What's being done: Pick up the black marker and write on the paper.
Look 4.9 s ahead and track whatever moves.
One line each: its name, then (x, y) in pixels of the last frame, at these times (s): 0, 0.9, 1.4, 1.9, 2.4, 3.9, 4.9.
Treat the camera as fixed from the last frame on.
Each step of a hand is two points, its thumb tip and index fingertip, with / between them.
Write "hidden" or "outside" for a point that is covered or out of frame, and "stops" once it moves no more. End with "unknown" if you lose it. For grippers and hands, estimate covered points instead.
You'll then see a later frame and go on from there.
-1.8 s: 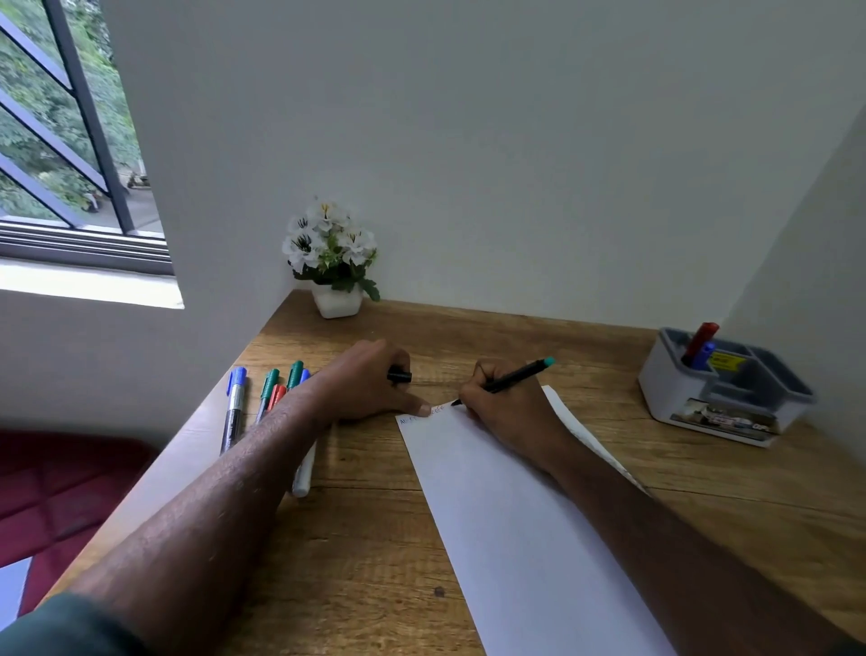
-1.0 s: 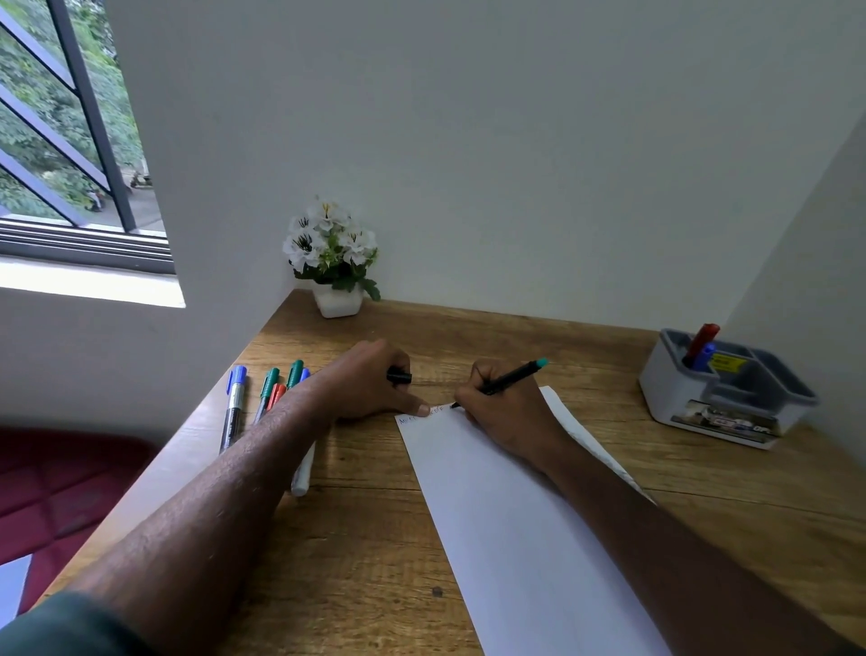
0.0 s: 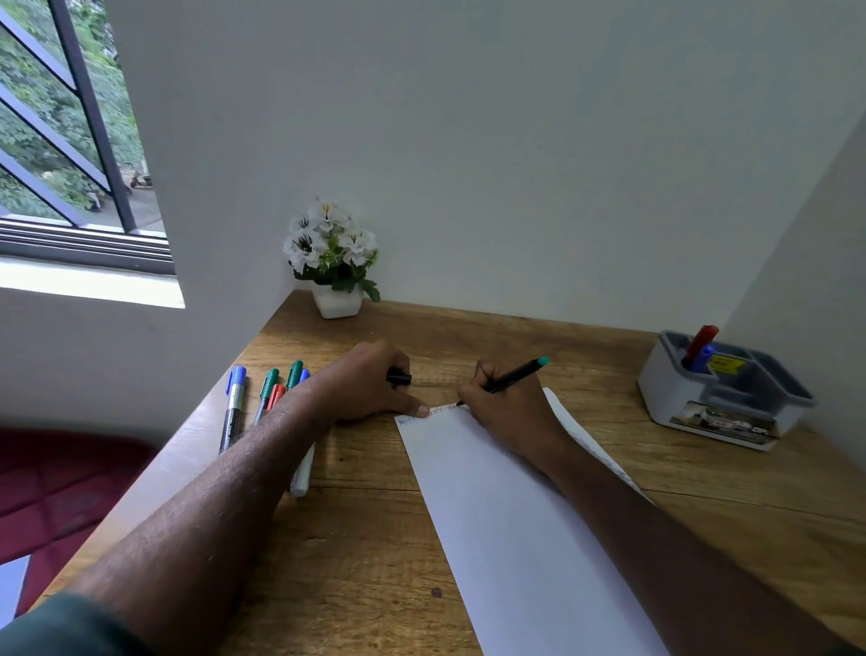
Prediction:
black marker with teal end: (505, 380) (508, 380) (508, 379) (508, 380) (513, 377) (539, 372) (659, 376)
slim black marker cap: (399, 377) (399, 378) (400, 376) (400, 377) (400, 378) (441, 355) (568, 357)
left hand: (430, 411)/(408, 392) (430, 411)/(409, 391) (431, 410)/(410, 392) (430, 410)/(411, 391) (428, 410)/(410, 392) (451, 366)/(459, 355) (578, 365)/(585, 364)
right hand: (466, 391)/(485, 403) (467, 391)/(490, 402) (469, 391)/(493, 402) (468, 390)/(490, 401) (474, 388)/(495, 397) (503, 365)/(500, 365) (597, 358)/(596, 371)

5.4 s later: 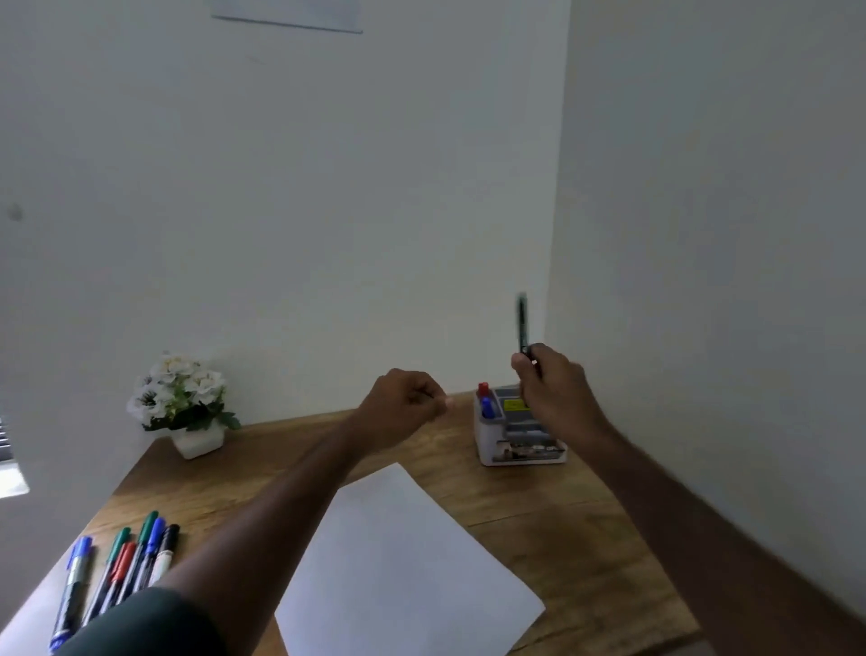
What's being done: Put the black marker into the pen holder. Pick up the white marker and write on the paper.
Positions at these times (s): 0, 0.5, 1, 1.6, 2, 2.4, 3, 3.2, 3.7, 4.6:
black marker with teal end: (524, 338) (507, 394) (490, 395) hidden hidden hidden hidden hidden hidden hidden
white marker: (162, 563) (162, 563) (162, 563) (162, 563) (139, 588) (202, 515) (331, 477) (340, 483) (341, 484) (360, 466)
wide black marker cap: (171, 537) (171, 537) (171, 537) (170, 536) (170, 535) (199, 522) hidden hidden hidden (274, 506)
left hand: (449, 399)/(445, 404) (464, 424)/(451, 432) (444, 418)/(431, 425) (207, 497)/(162, 513) (128, 552)/(96, 558) (179, 525)/(184, 487) (308, 497)/(308, 514) (312, 506)/(323, 515) (304, 509)/(320, 514) (274, 516)/(308, 498)
right hand: (518, 353)/(518, 372) (515, 392)/(523, 378) (501, 375)/(484, 366) (237, 515)/(234, 518) (128, 606)/(153, 566) (207, 504)/(218, 508) (313, 470)/(320, 494) (320, 478)/(332, 499) (317, 479)/(330, 500) (343, 459)/(340, 477)

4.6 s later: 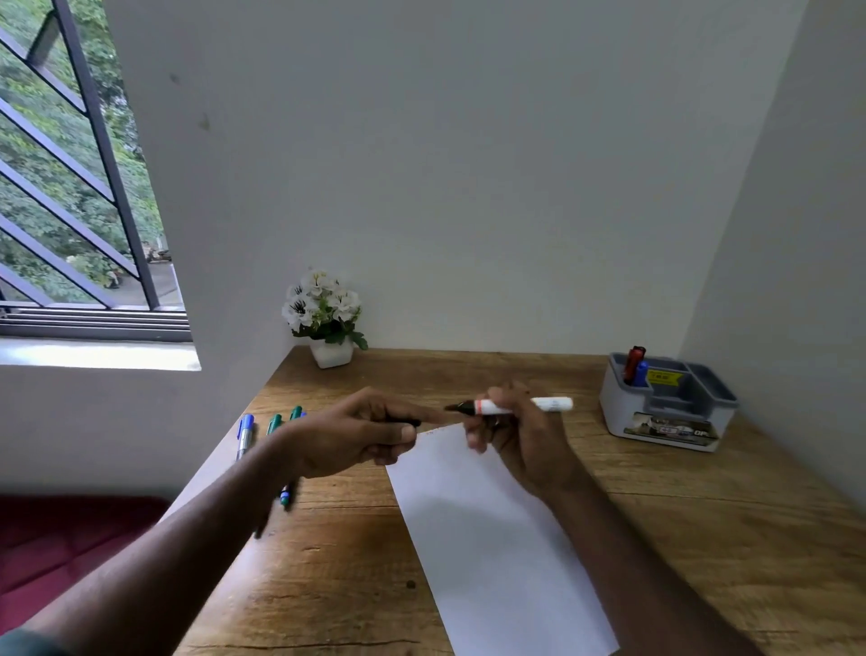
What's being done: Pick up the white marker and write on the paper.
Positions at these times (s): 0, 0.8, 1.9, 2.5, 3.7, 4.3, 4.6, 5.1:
white marker: (514, 406) (505, 396) (483, 405) (487, 404) (492, 401) (497, 399) stops
wide black marker cap: (403, 426) (401, 410) stops
left hand: (414, 435)/(443, 426) (428, 443)/(410, 421) (422, 443)/(405, 429) stops
right hand: (483, 396)/(479, 413) (470, 411)/(480, 423) (457, 422)/(475, 427) (458, 419)/(478, 423) (464, 415)/(484, 419) (467, 414)/(490, 416) stops

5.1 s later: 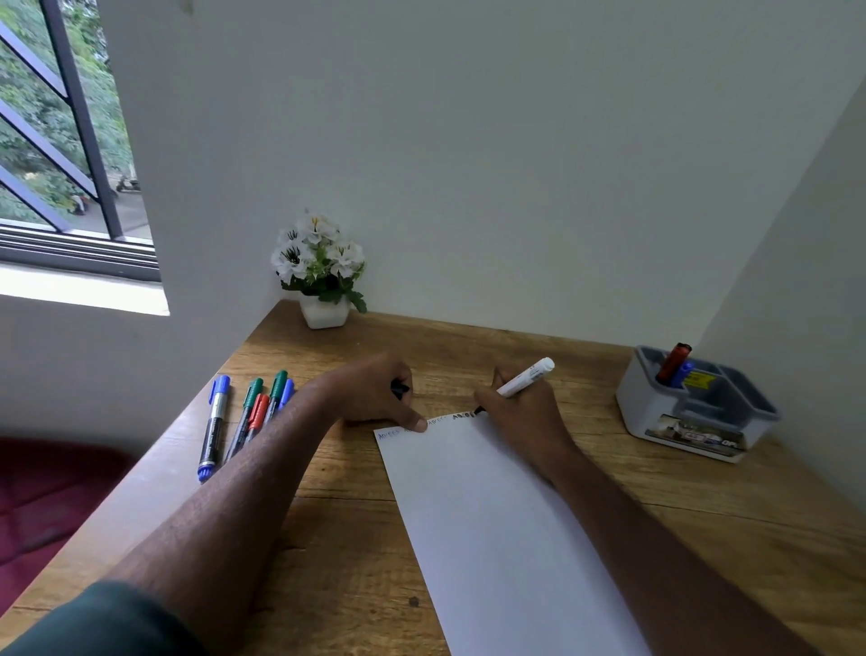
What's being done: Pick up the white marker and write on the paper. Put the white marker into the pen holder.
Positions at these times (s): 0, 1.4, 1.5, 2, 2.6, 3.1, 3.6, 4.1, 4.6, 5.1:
white marker: (518, 383) (520, 375) (514, 376) (509, 371) (504, 374) (562, 300) (729, 327) (705, 360) hidden hidden
wide black marker cap: (399, 388) (448, 378) (454, 378) (456, 369) (453, 374) (529, 349) (776, 302) hidden hidden hidden
left hand: (424, 425)/(406, 410) (444, 379)/(455, 376) (444, 380)/(456, 377) (446, 371)/(453, 365) (446, 378)/(451, 371) (511, 357)/(502, 368) (622, 363)/(610, 367) (605, 360)/(595, 364) (417, 375)/(392, 376) (224, 414)/(216, 407)
right hand: (483, 397)/(509, 402) (487, 375)/(491, 384) (483, 376)/(489, 384) (478, 369)/(486, 373) (471, 372)/(479, 377) (535, 329)/(525, 330) (742, 306)/(749, 307) (691, 313)/(698, 332) (444, 366)/(454, 385) (259, 443)/(248, 426)

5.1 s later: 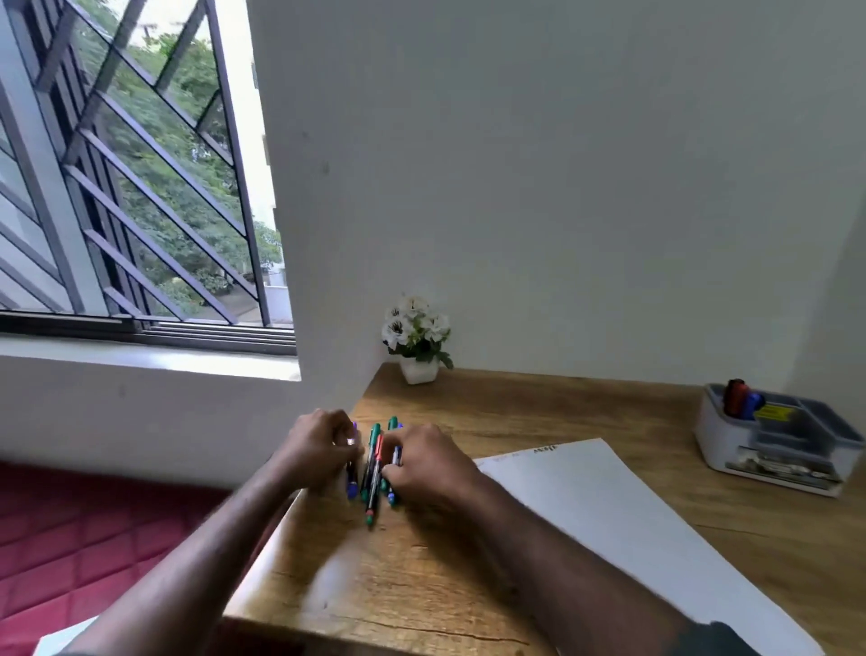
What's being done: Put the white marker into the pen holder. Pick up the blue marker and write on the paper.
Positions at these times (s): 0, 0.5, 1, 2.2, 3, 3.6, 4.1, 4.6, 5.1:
slim blue marker with black barrel: (395, 471) (422, 473) (485, 422) (675, 410) (611, 418) (603, 428) stops
blue marker cap: hidden hidden (453, 428) (538, 454) (517, 438) (506, 431) stops
left hand: (358, 449)/(353, 443) (380, 447)/(373, 445) (448, 421)/(444, 393) (556, 447)/(583, 444) (546, 459)/(513, 447) (534, 451)/(505, 437) stops
right hand: (386, 469)/(376, 456) (406, 470)/(416, 453) (501, 407)/(495, 416) (648, 388)/(654, 417) (580, 430)/(590, 441) (573, 437)/(588, 449) (572, 436)/(592, 448) stops

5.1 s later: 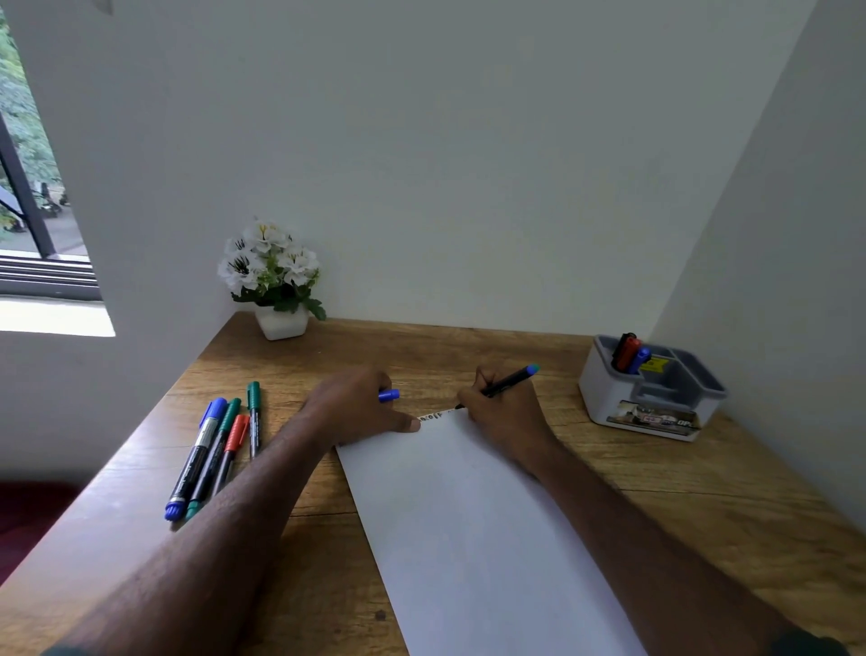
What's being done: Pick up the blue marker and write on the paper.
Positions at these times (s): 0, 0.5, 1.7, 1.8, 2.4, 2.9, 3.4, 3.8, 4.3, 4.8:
slim blue marker with black barrel: (498, 387) (500, 386) (505, 385) (505, 385) (504, 385) (507, 383) (512, 379) (508, 378) (494, 380) (485, 372)
blue marker cap: (388, 395) (389, 394) (388, 396) (388, 395) (389, 396) (389, 396) (411, 378) (427, 376) (431, 383) (441, 382)
left hand: (418, 419)/(383, 407) (420, 419)/(387, 407) (419, 418)/(385, 408) (419, 418)/(384, 407) (419, 419)/(387, 407) (419, 419)/(386, 406) (419, 379)/(424, 383) (423, 383)/(432, 377) (431, 392)/(440, 386) (436, 388)/(446, 386)
right hand: (465, 397)/(486, 410) (468, 396)/(488, 407) (472, 395)/(493, 403) (474, 394)/(497, 403) (474, 394)/(496, 401) (477, 392)/(495, 399) (483, 376)/(479, 378) (481, 374)/(488, 385) (464, 377)/(468, 392) (445, 373)/(459, 380)

